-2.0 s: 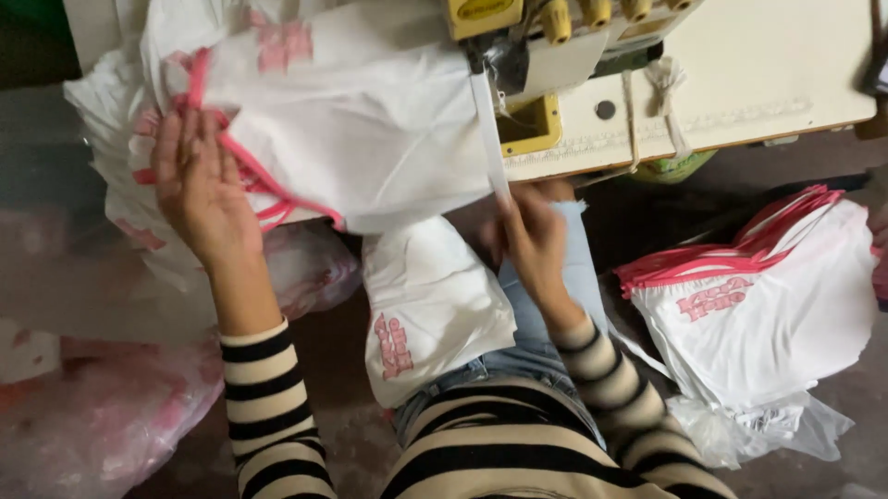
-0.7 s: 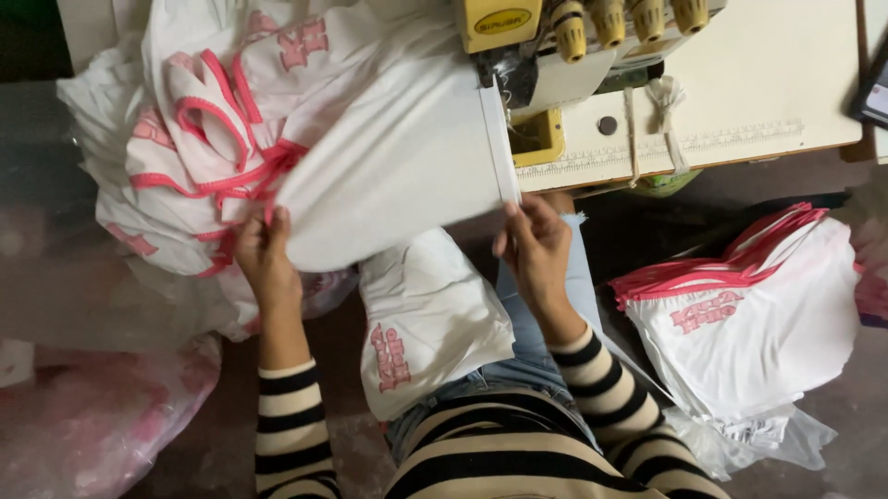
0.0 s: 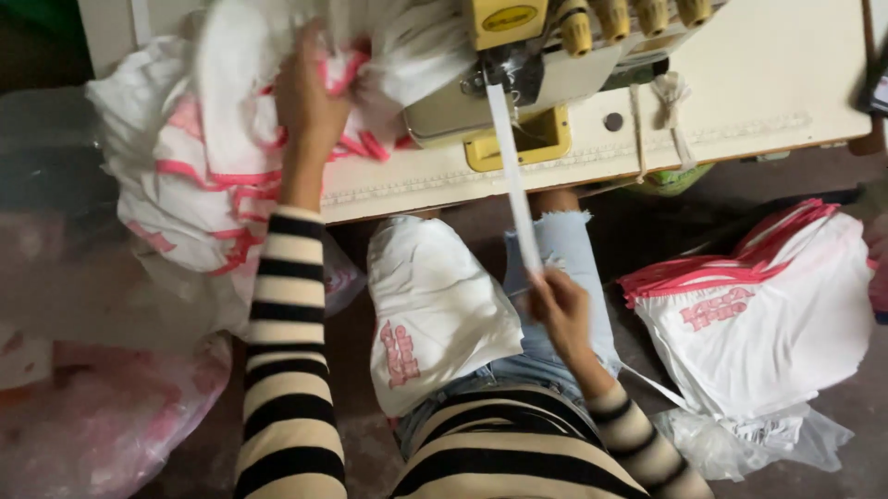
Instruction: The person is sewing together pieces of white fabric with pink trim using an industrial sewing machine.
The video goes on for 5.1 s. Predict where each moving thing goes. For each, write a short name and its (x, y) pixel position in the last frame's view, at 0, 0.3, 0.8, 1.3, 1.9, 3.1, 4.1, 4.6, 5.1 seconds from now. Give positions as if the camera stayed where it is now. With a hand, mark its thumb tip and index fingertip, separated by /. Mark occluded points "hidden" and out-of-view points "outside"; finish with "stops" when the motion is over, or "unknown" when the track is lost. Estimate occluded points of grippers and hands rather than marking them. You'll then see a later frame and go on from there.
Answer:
white elastic strip: (513, 180) (548, 195) (538, 205) (537, 187) (537, 187) (514, 195) (508, 177) (502, 131) (507, 150)
white shorts with pink trim: (368, 55) (302, 99) (330, 127) (330, 127) (330, 127) (330, 127) (330, 127) hidden hidden
white shorts with pink trim: (437, 308) (437, 308) (446, 320) (449, 320) (368, 278) (440, 186) (407, 188) (380, 132) (392, 139)
left hand: (329, 91)/(299, 23) (265, 120)/(192, 88) (451, 238)/(445, 238) (448, 241)/(447, 226) (260, 161)/(258, 147) (419, 186)/(413, 182) (303, 252)/(301, 257) (234, 147)/(219, 138) (400, 235)/(380, 216)
right hand: (540, 279)/(531, 283) (631, 327)/(625, 341) (633, 272)/(638, 254) (488, 276)/(478, 263) (466, 335)/(468, 311) (534, 307)/(522, 316) (526, 266)/(514, 255) (507, 172)/(501, 162) (513, 222)/(522, 211)

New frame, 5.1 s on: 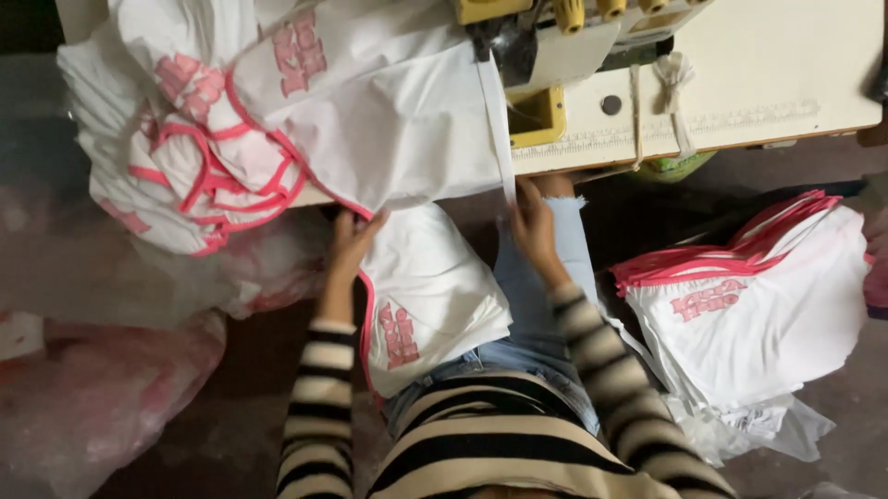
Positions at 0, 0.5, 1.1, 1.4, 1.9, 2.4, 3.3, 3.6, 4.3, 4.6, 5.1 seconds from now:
white elastic strip: (499, 132) (502, 165) (491, 98) (497, 144) (543, 177) (598, 189) (527, 193) (524, 84) (498, 176) (493, 160) (491, 150)
white shorts with pink trim: (382, 118) (397, 166) (338, 97) (325, 63) (274, 35) stops
white shorts with pink trim: (430, 298) (430, 298) (430, 298) (430, 298) (430, 298) (433, 300) (400, 206) (397, 210) (422, 172) (415, 184) (387, 160)
left hand: (389, 218)/(369, 198) (317, 250)/(320, 264) (233, 122)/(236, 139) (264, 88)/(251, 88) (342, 157)/(319, 142) (450, 217)/(449, 214) (414, 80)/(426, 72) (461, 122)/(468, 94) (367, 231)/(346, 242) (354, 239)/(354, 246) (264, 201)/(266, 212)
right hand: (504, 207)/(514, 196) (513, 259)/(507, 248) (492, 128)/(496, 116) (508, 218)/(512, 222) (598, 305)/(593, 321) (641, 288)/(640, 277) (520, 210)/(526, 164) (538, 117)/(524, 144) (511, 283)/(511, 270) (508, 263)/(502, 276) (504, 239)/(496, 220)

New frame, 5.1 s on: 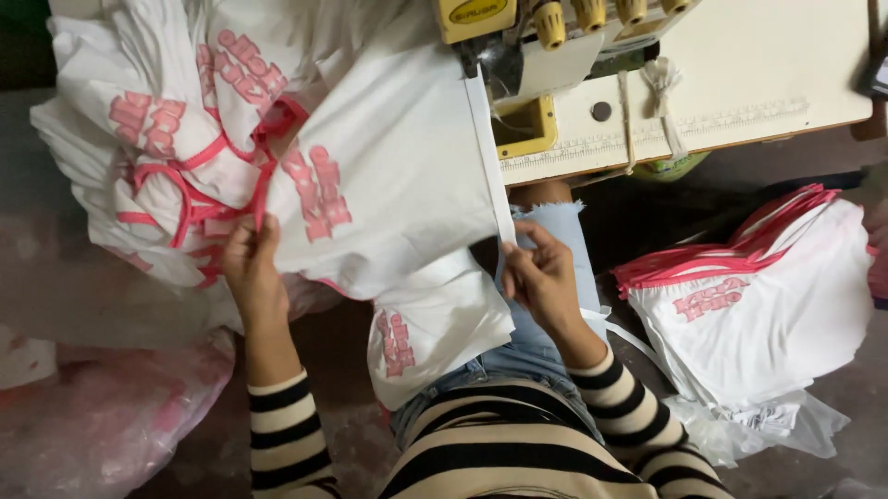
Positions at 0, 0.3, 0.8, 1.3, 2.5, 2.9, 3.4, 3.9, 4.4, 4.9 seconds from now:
white elastic strip: (490, 159) (482, 125) (501, 184) (498, 188) (511, 189) (527, 189) (531, 180) (531, 180) (531, 180) (503, 140)
white shorts with pink trim: (388, 173) (363, 142) (377, 130) (407, 192) (332, 42) (348, 115) stops
white shorts with pink trim: (437, 330) (437, 330) (437, 330) (437, 330) (437, 330) (437, 330) (454, 314) (460, 314) (317, 338) (335, 345)
left hand: (271, 217)/(273, 228) (222, 155)/(226, 163) (316, 235)/(309, 235) (343, 276)/(344, 283) (339, 100)/(326, 82) (426, 224)/(433, 225) (450, 217)/(446, 221) (436, 207)/(437, 204) (266, 161)/(252, 148) (452, 120)/(459, 107)
right hand: (506, 246)/(497, 227) (488, 170)/(488, 148) (526, 288)/(525, 283) (511, 295)/(504, 295) (540, 301)/(542, 316) (575, 283)/(563, 286) (582, 282)/(582, 259) (490, 276)/(487, 258) (460, 351)/(458, 339) (500, 158)/(500, 156)

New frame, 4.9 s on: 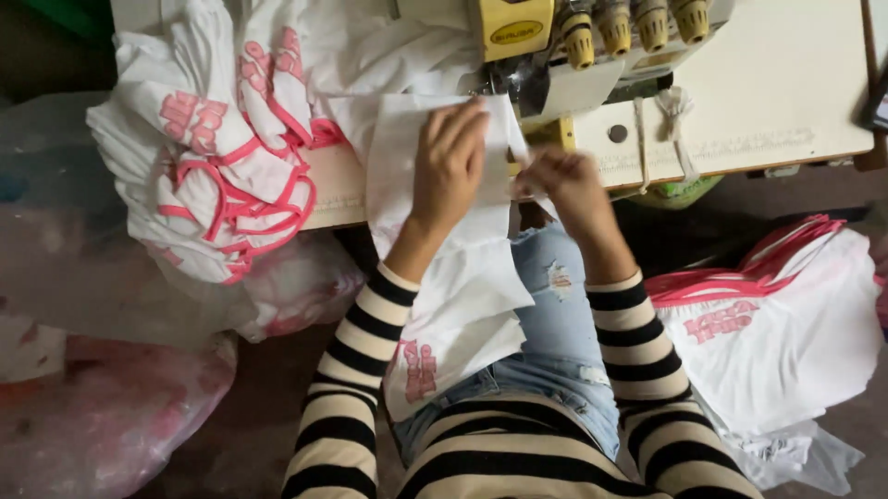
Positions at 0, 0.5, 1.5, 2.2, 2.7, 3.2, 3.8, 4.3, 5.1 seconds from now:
white elastic strip: (522, 150) (515, 185) (516, 179) (517, 163) (513, 155) (518, 167) (515, 129) (544, 200) (530, 188)
white shorts with pink trim: (444, 215) (485, 182) (473, 163) (402, 124) (432, 131) (448, 151) (392, 107) (343, 73) (361, 69)
white shorts with pink trim: (455, 353) (455, 353) (455, 353) (455, 353) (455, 353) (455, 353) (455, 353) (455, 353) (451, 318)
left hand: (478, 125)/(485, 114) (485, 136)/(489, 107) (317, 253)/(315, 261) (202, 140)/(190, 115) (391, 236)/(382, 232) (334, 247)/(335, 257) (263, 121)/(263, 129) (332, 105)/(313, 96) (462, 246)/(463, 250)
right hand: (521, 162)/(521, 160) (532, 282)/(518, 274) (529, 278)/(520, 264) (529, 237)/(522, 240) (508, 220)/(505, 227) (529, 259)/(521, 248) (512, 170)/(514, 158) (599, 327)/(595, 336) (598, 280)/(598, 267)

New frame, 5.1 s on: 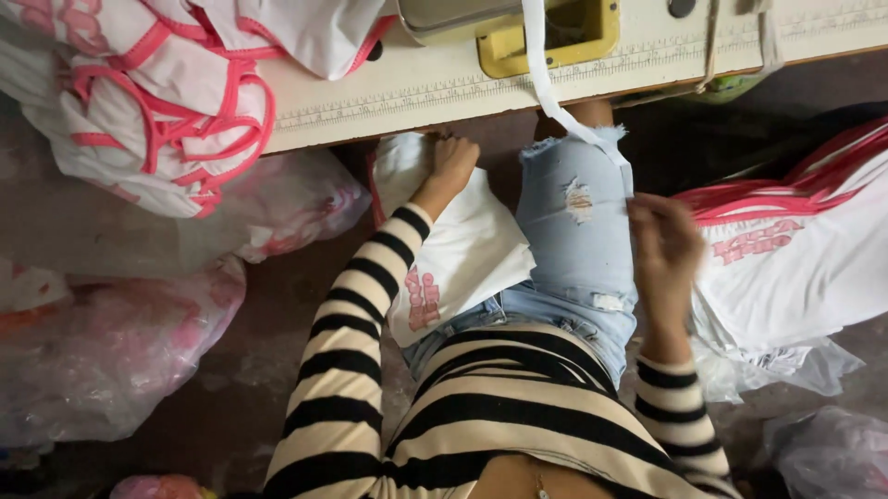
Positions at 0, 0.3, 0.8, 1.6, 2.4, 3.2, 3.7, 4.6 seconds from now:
white elastic strip: (566, 122) (566, 122) (566, 122) (558, 28) (524, 68) (545, 27) (543, 97) (543, 73)
white shorts with pink trim: (455, 249) (460, 250) (385, 210) (443, 150) (442, 108) (374, 49) outside (416, 83)
left hand: (467, 159)/(468, 164) (477, 159)/(476, 168) (317, 79)/(331, 83) (499, 15)/outside (377, 160)/(370, 167) (219, 82)/(214, 98) (236, 139)/(226, 131) (300, 158)/(303, 177)
right hand: (631, 211)/(632, 194) (501, 202)/(497, 189) (485, 274)/(500, 275) (581, 96)/(568, 142) (534, 190)/(529, 205) (545, 114)/(541, 84) (562, 251)/(546, 254) (548, 193)/(548, 171)

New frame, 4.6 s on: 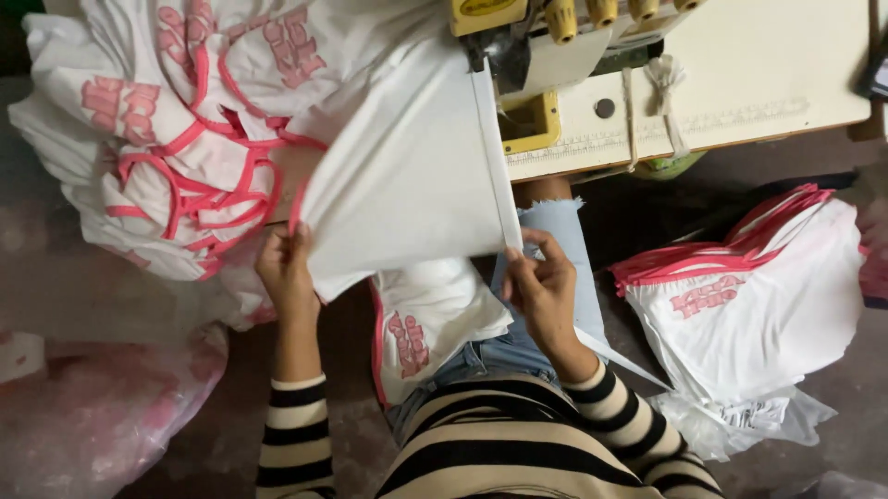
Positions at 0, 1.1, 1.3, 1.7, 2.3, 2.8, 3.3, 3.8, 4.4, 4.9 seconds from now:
white elastic strip: (497, 159) (544, 201) (538, 194) (525, 201) (521, 180) (521, 180) (495, 152) (492, 184) (497, 181) (485, 129)
white shorts with pink trim: (402, 166) (280, 73) (314, 110) (314, 88) (314, 88) (314, 88) (314, 88) (314, 88) (314, 88) hidden
white shorts with pink trim: (433, 322) (433, 322) (433, 322) (433, 322) (425, 281) (410, 216) (405, 215) (416, 179) (412, 197) (367, 146)
left hand: (303, 226)/(304, 242) (206, 47)/(135, 14) (291, 115)/(267, 74) (442, 242)/(441, 242) (422, 221)/(425, 218) (429, 77)/(426, 78) (463, 117)/(471, 89) (365, 223)/(346, 235) (323, 272)/(322, 276) (243, 160)/(242, 166)
right hand: (511, 251)/(511, 233) (603, 328)/(598, 337) (596, 309)/(593, 334) (597, 269)/(601, 266) (466, 308)/(463, 276) (527, 225)/(535, 183) (519, 219)/(501, 219) (500, 299)/(499, 298) (515, 303)/(506, 298) (494, 187)/(488, 171)

